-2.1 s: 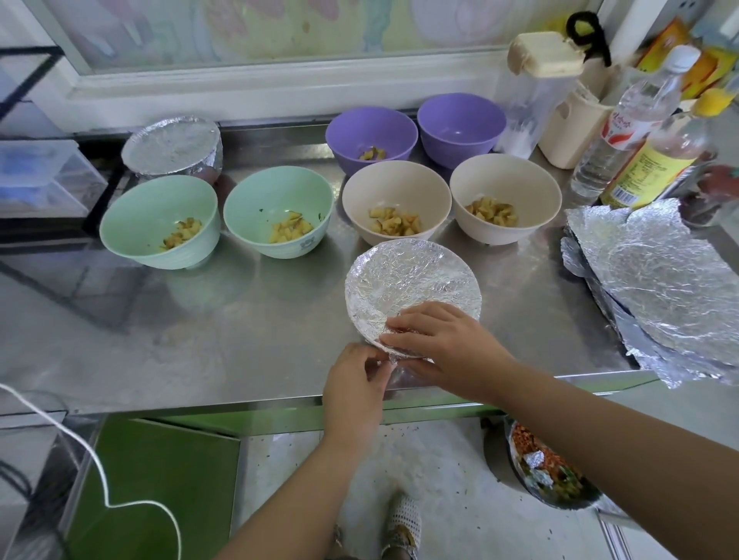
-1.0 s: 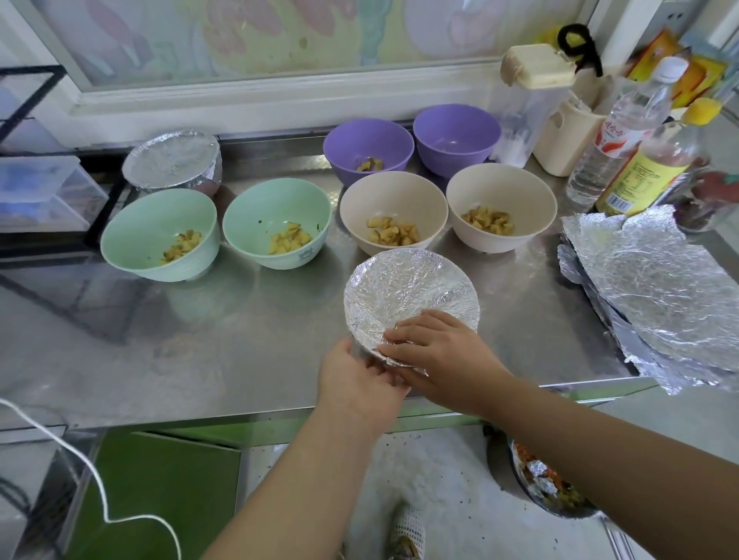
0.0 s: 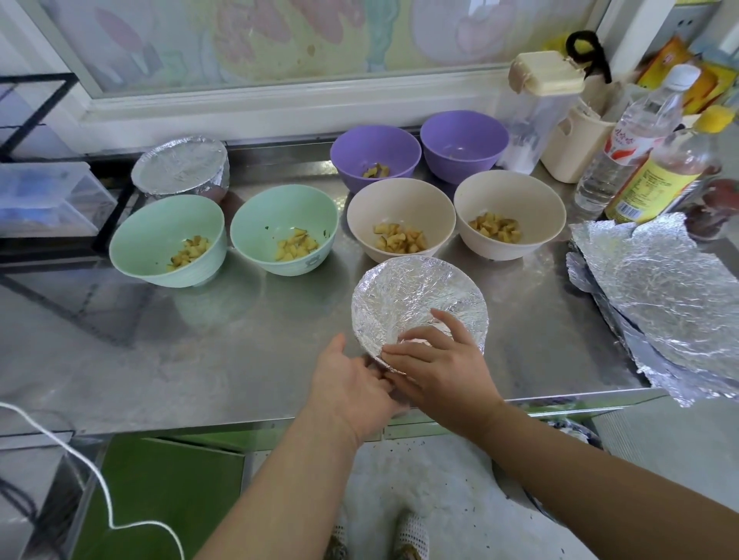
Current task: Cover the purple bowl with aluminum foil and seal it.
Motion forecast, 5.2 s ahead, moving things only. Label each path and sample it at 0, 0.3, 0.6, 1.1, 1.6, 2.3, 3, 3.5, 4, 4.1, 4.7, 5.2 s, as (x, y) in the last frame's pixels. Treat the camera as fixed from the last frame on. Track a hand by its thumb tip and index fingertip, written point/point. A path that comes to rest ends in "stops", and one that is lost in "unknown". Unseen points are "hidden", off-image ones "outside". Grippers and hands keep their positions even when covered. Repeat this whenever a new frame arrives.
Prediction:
left hand: (347, 334)/(401, 346) (370, 317)/(394, 314) (369, 323)/(384, 311) (351, 321)/(383, 319) (411, 386)/(400, 377) (398, 387)/(405, 381) (371, 361)/(361, 354) (411, 389)/(406, 380) (412, 385)/(421, 381) (413, 385)/(422, 384) (388, 388)/(400, 384) (414, 391)/(416, 383)
right hand: (389, 365)/(388, 355) (447, 283)/(456, 259) (452, 290)/(444, 276) (446, 302)/(453, 280) (408, 378)/(405, 371) (401, 373)/(411, 376) (396, 381)/(398, 365) (424, 379)/(422, 378) (424, 373)/(428, 377) (424, 374)/(429, 378) (405, 362)/(419, 372) (427, 379)/(428, 375)

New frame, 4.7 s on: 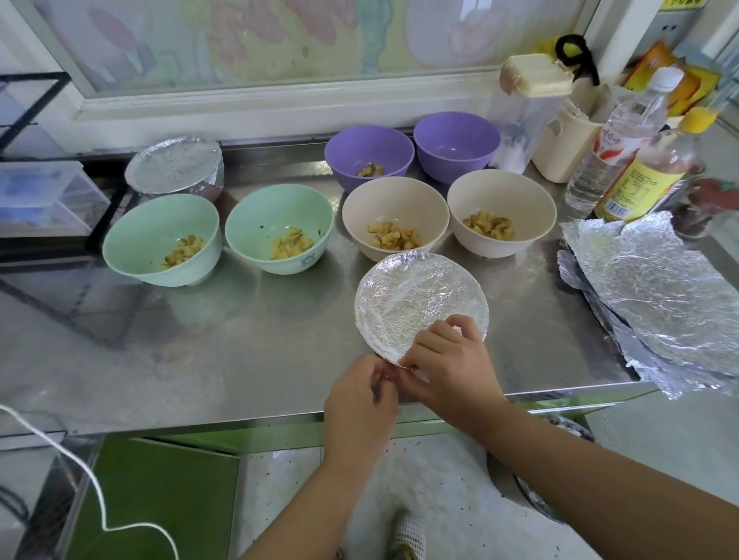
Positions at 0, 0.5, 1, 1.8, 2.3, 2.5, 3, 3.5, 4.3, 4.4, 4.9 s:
foil-covered bowl: (421, 308) (421, 309) (421, 309) (422, 310) (422, 312) (423, 311) (423, 312) (423, 308) (426, 308) (426, 308) (440, 307)
left hand: (383, 384)/(394, 379) (409, 387)/(410, 378) (409, 381)/(415, 378) (378, 365)/(377, 360) (416, 387)/(404, 374) (424, 388)/(405, 375) (407, 383)/(408, 375) (403, 376)/(404, 373) (393, 366)/(378, 363) (392, 365)/(384, 359) (411, 384)/(399, 365)
right hand: (399, 358)/(414, 368) (421, 374)/(422, 371) (414, 368)/(423, 370) (396, 371)/(398, 359) (412, 372)/(417, 374) (410, 369)/(421, 373) (409, 367)/(421, 373) (403, 362)/(420, 364) (416, 369)/(419, 359) (419, 369)/(424, 366) (411, 359)/(423, 363)

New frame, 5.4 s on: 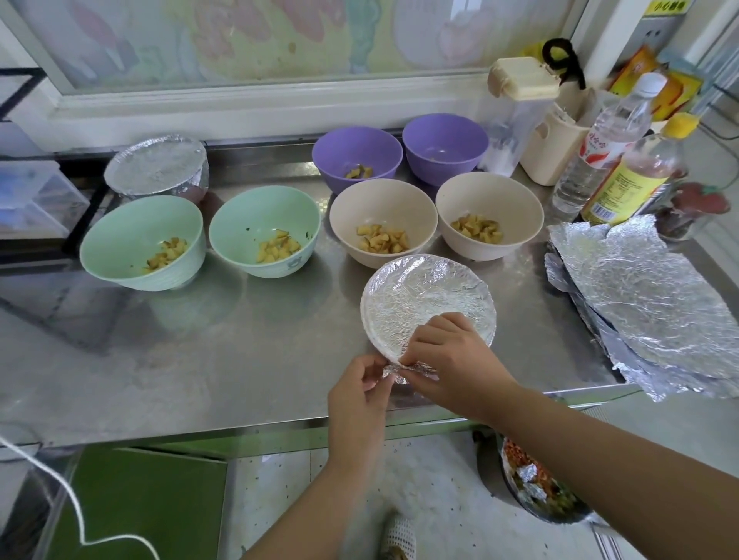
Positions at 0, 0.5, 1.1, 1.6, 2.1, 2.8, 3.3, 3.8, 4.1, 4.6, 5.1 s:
left hand: (389, 378)/(391, 367) (382, 373)/(386, 370) (393, 386)/(384, 372) (387, 370)/(379, 366) (385, 362)/(393, 355) (368, 344)/(381, 347) (378, 332)/(373, 345) (373, 314)/(378, 337) (368, 314)/(380, 332) (391, 334)/(403, 379) (388, 343)/(413, 362)
right hand: (401, 369)/(410, 368) (401, 371)/(411, 374) (400, 370)/(411, 371) (397, 370)/(408, 371) (401, 361)/(412, 368) (396, 357)/(410, 365) (396, 356)/(413, 365) (398, 358)/(414, 366) (397, 361)/(414, 366) (410, 366)/(407, 353) (411, 365)/(401, 356)

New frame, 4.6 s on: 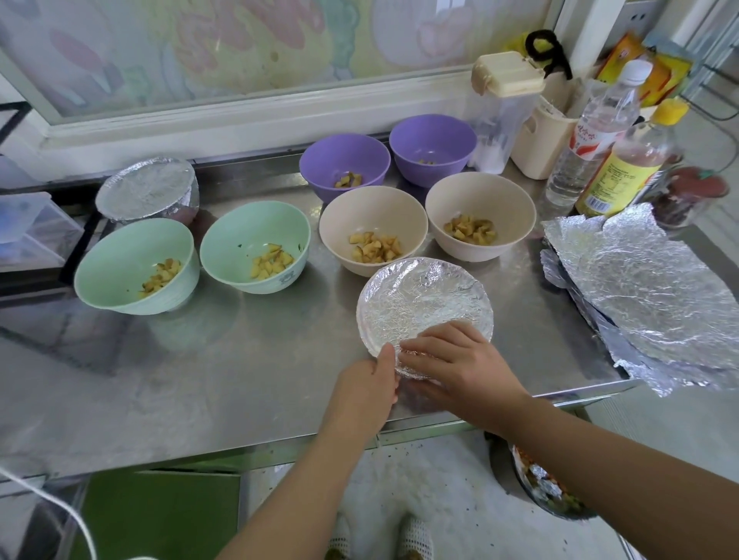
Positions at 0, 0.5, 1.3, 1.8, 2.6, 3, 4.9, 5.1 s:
foil-covered bowl: (424, 315) (425, 315) (412, 322) (409, 325) stops
left hand: (387, 345)/(402, 389) (385, 354)/(411, 372) (391, 373)/(394, 351) (384, 394)/(387, 380) (415, 391)/(404, 395) (423, 399)/(424, 396) (364, 327)/(394, 322) (350, 335)/(383, 339)
right hand: (408, 376)/(404, 362) (408, 375)/(398, 366) (418, 386)/(408, 351) (456, 384)/(427, 351) (433, 380)/(427, 366) (431, 377)/(427, 366) (433, 277)/(434, 255) (433, 274)/(423, 272)

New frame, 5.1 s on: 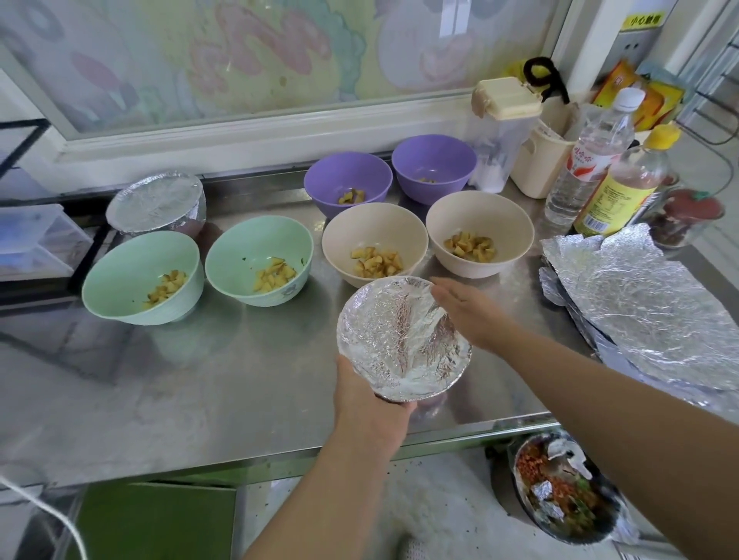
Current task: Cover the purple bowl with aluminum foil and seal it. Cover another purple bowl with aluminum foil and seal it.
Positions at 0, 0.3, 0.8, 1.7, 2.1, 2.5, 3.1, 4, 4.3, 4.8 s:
foil-covered bowl: (404, 338) (391, 356) (389, 350) (392, 351) (389, 353) (286, 197) (248, 161) (252, 198) (247, 195) (247, 195)
left hand: (349, 349)/(382, 354) (337, 348)/(361, 347) (328, 344)/(353, 346) (326, 344)/(335, 333) (335, 361)/(332, 346) (215, 190)/(227, 177) (213, 152)/(206, 161) (242, 209)/(212, 223) (276, 171)/(259, 152) (319, 201)/(324, 209)
right hand: (432, 290)/(423, 287) (444, 317)/(445, 346) (446, 319)/(420, 324) (396, 294)/(405, 304) (420, 305)/(416, 316) (328, 164)/(337, 187) (272, 129)/(275, 146) (266, 169)/(276, 179) (355, 145)/(356, 153) (393, 190)/(392, 200)

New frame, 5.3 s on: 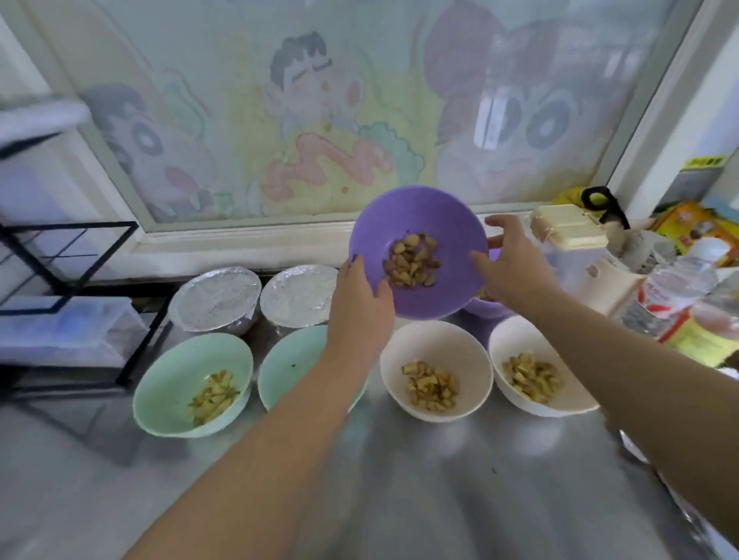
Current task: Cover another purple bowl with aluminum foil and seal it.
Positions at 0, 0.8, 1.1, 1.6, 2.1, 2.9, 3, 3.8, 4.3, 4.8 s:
purple bowl with potato pieces: (418, 252) (515, 520) (513, 519) (498, 519) (498, 519) (498, 519) (498, 519) (498, 519) (498, 519) hidden
aluminum foil sheet: (720, 428) (720, 428) (720, 428) (720, 428) (708, 445) (703, 445) (705, 445) (699, 450) (538, 416) (441, 454)
left hand: (381, 283)/(363, 262) (442, 533)/(442, 479) (458, 511)/(455, 466) (650, 532)/(657, 507) (695, 548)/(722, 505) outside/(702, 520) outside/(702, 519) outside/(721, 469) (566, 462)/(556, 463) (441, 529)/(442, 530)
right hand: (472, 253)/(484, 226) (603, 542)/(575, 540) (703, 500)/(696, 470) (729, 550)/(735, 537) (730, 527)/(711, 510) outside/(738, 535) (738, 529)/outside outside (698, 497)/(681, 476) (554, 527)/(550, 495)

